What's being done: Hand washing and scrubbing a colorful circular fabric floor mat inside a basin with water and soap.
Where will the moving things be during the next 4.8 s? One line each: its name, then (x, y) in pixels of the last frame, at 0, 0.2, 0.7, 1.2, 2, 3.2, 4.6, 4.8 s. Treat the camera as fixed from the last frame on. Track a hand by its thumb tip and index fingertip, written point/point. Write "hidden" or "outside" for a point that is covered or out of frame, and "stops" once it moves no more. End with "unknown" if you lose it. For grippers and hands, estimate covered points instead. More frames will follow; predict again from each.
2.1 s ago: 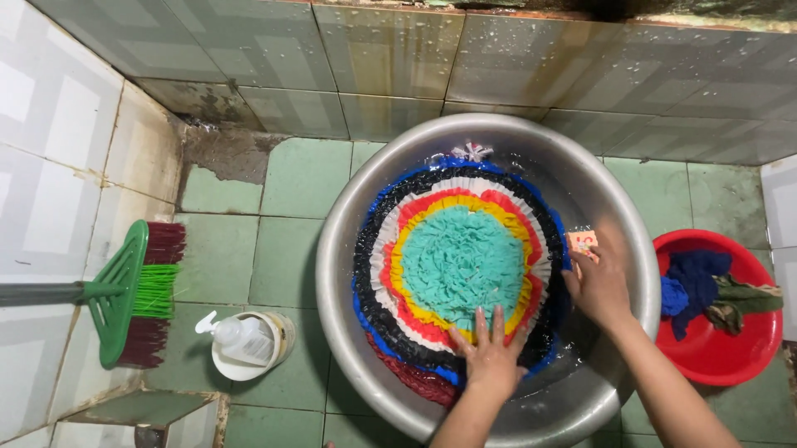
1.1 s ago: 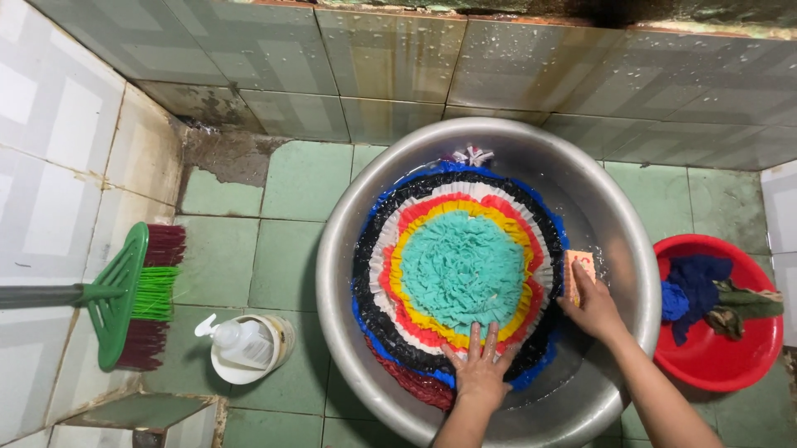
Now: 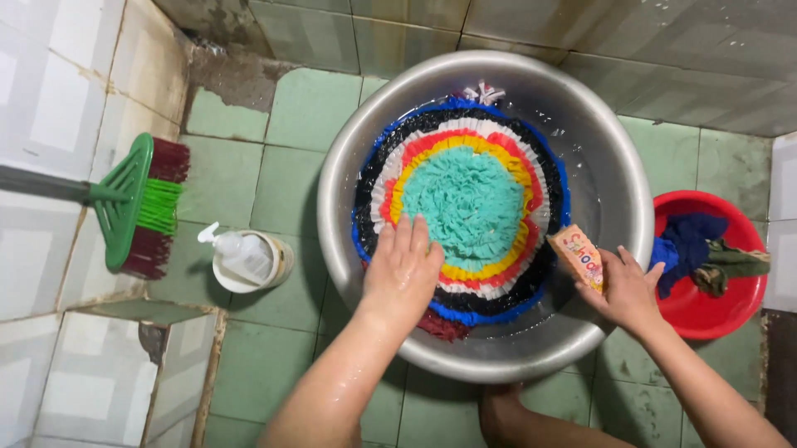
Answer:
orange scrub brush: (579, 258) (578, 280) (587, 279) (594, 270) (587, 263) (573, 287) (468, 180) (462, 185)
left hand: (426, 264)/(427, 244) (401, 311)/(401, 279) (418, 297)/(420, 274) (462, 292)/(470, 238) (448, 286)/(453, 236) (440, 268)/(436, 246) (510, 209)/(500, 186) (497, 205)/(467, 167)
right hand: (579, 287)/(600, 251) (585, 308)/(597, 271) (598, 295)/(605, 271) (594, 288)/(614, 269) (585, 280)/(608, 261) (562, 309)/(593, 288) (541, 267)/(574, 242) (545, 271)/(560, 265)

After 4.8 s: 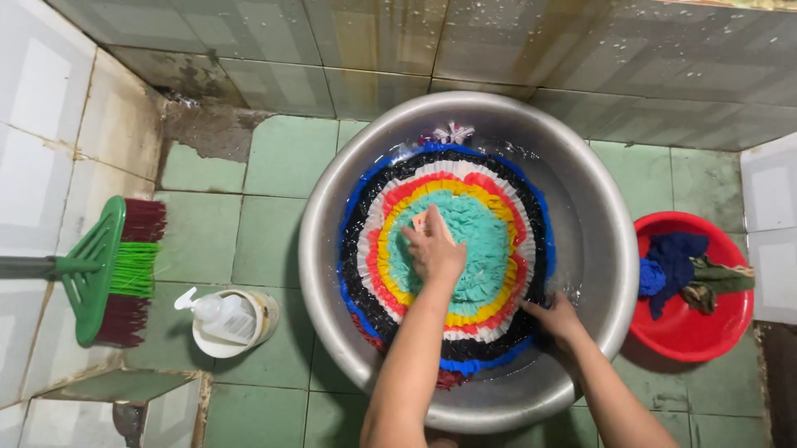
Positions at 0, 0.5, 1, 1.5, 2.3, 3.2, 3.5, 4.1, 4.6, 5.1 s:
orange scrub brush: (431, 228) (501, 265) (538, 277) (525, 282) (388, 248) (544, 306) (377, 248) (365, 253) (385, 259) (422, 257)
left hand: (467, 246)/(434, 210) (487, 283)/(517, 256) (516, 286)/(512, 262) (508, 286)/(500, 283) (414, 249)/(396, 247) (522, 308)/(524, 295) (402, 259)/(394, 238) (386, 263)/(378, 244) (400, 278)/(402, 251) (442, 264)/(420, 270)
right hand: (523, 302)/(537, 294) (566, 298)/(565, 285) (565, 304)/(558, 298) (567, 304)/(560, 299) (566, 305)/(559, 299) (565, 304)/(563, 301) (563, 304)/(556, 298) stops

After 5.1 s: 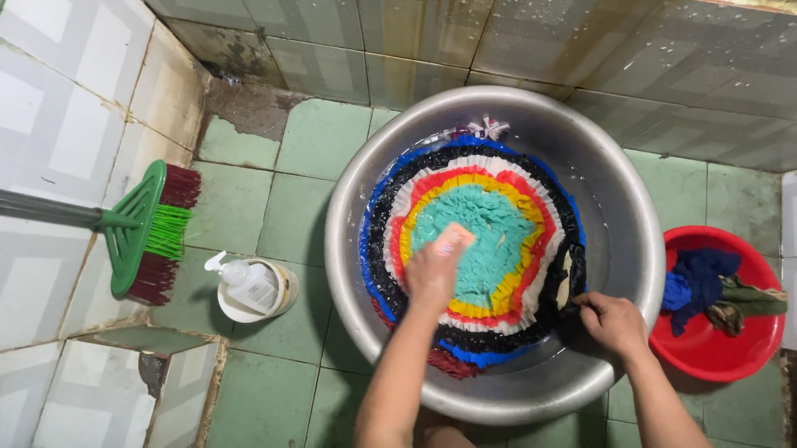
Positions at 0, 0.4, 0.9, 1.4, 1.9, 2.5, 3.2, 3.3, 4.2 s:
orange scrub brush: (451, 244) (574, 272) (517, 220) (403, 186) (449, 237) (565, 285) (576, 274) (565, 258) (589, 244)
left hand: (471, 252)/(447, 257) (562, 276)/(576, 267) (517, 230)/(505, 234) (430, 189)/(421, 181) (453, 265)/(461, 237) (504, 290)/(493, 267) (475, 286)/(467, 287) (475, 286)/(467, 285) (469, 297)/(459, 294)
right hand: (584, 308)/(577, 300) (584, 310)/(576, 303) (583, 309)/(577, 302) (584, 307)/(578, 299) (584, 308)/(578, 298) (559, 301)/(578, 274) (567, 295)/(579, 262) (550, 285)/(566, 254) (580, 274)/(586, 267)

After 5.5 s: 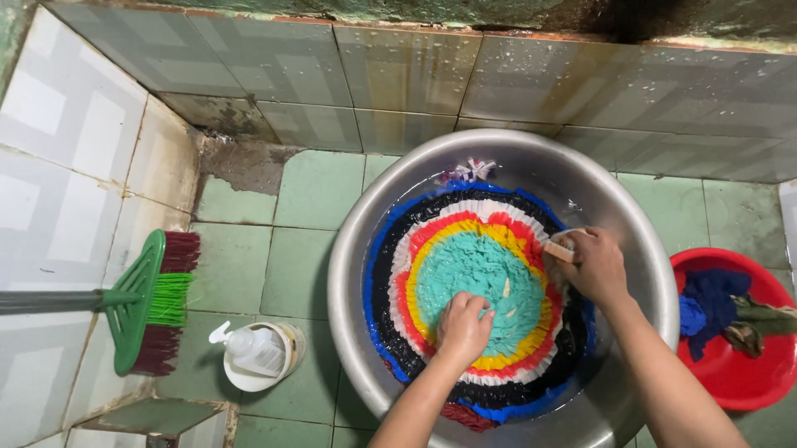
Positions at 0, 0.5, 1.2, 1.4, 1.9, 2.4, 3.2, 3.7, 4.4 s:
orange scrub brush: (564, 249) (481, 293) (504, 327) (494, 343) (507, 331) (550, 301) (501, 244) (572, 290) (590, 299)
left hand: (492, 315)/(485, 304) (497, 332)/(494, 293) (498, 346)/(497, 335) (470, 364)/(503, 340) (478, 353)/(498, 323) (530, 324)/(546, 299) (471, 267)/(505, 245) (539, 293)/(564, 280) (569, 305)/(578, 299)
right hand: (561, 257)/(572, 234) (562, 337)/(574, 311) (569, 338)/(584, 321) (570, 340)/(585, 323) (567, 340)/(582, 323) stops

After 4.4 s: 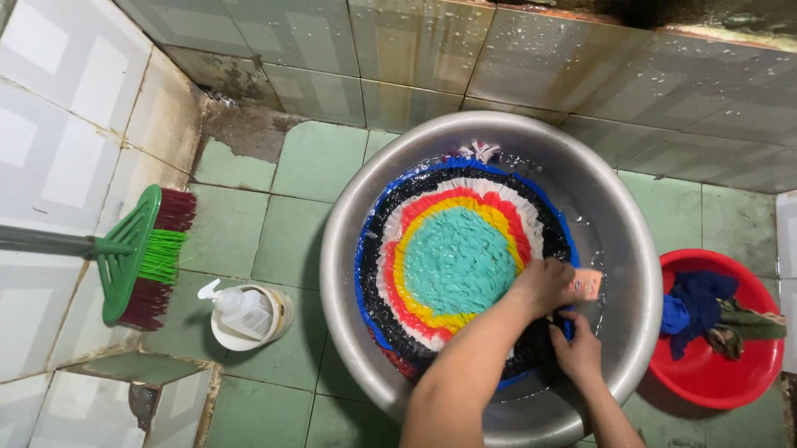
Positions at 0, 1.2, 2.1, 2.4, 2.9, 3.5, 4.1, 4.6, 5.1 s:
orange scrub brush: (579, 284) (463, 232) (510, 300) (457, 287) (519, 335) (504, 330) (548, 302) (541, 312) (506, 371)
left hand: (557, 288)/(567, 284) (451, 255)/(461, 228) (494, 330)/(508, 302) (433, 317)/(458, 289) (489, 354)/(514, 334) (478, 343)/(478, 319) (403, 316)/(382, 321) (420, 278)/(411, 280) (398, 303)/(367, 287)
right hand: (553, 325)/(564, 312) (551, 324)/(561, 311) (550, 324)/(561, 311) (550, 325)/(560, 313) (554, 331)/(568, 305) (507, 353)/(514, 315) (546, 317)/(550, 307) (536, 329)/(551, 322) (522, 379)/(517, 353)

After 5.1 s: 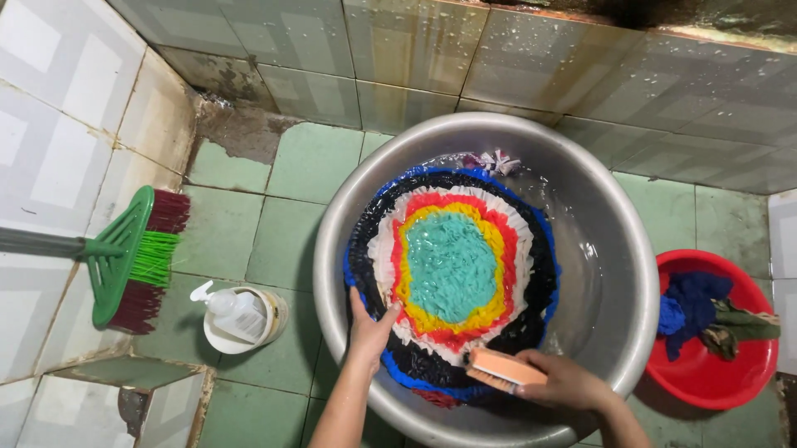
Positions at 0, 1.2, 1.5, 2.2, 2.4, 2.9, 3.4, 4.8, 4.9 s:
round multicolored ruffled fabric mat: (451, 274) (551, 227) (530, 229) (479, 261) (482, 261) (481, 262) (479, 260) (479, 253) (475, 253)
orange scrub brush: (504, 371) (771, 226) (742, 269) (581, 324) (580, 310) (564, 308) (503, 296) (438, 324) (444, 323)
left hand: (396, 303)/(365, 287) (397, 149)/(441, 137) (406, 178)/(438, 168) (402, 302)/(388, 308) (420, 321)/(419, 318) (424, 322)/(421, 311) (402, 310)/(413, 305) (400, 308)/(408, 304) (397, 309)/(403, 303)
right hand: (521, 378)/(516, 353) (777, 232)/(753, 196) (731, 313)/(722, 262) (573, 342)/(583, 331) (570, 324)/(570, 316) (569, 313)/(552, 312) (499, 325)/(502, 292) (455, 346)/(470, 310) (454, 355)/(456, 317)

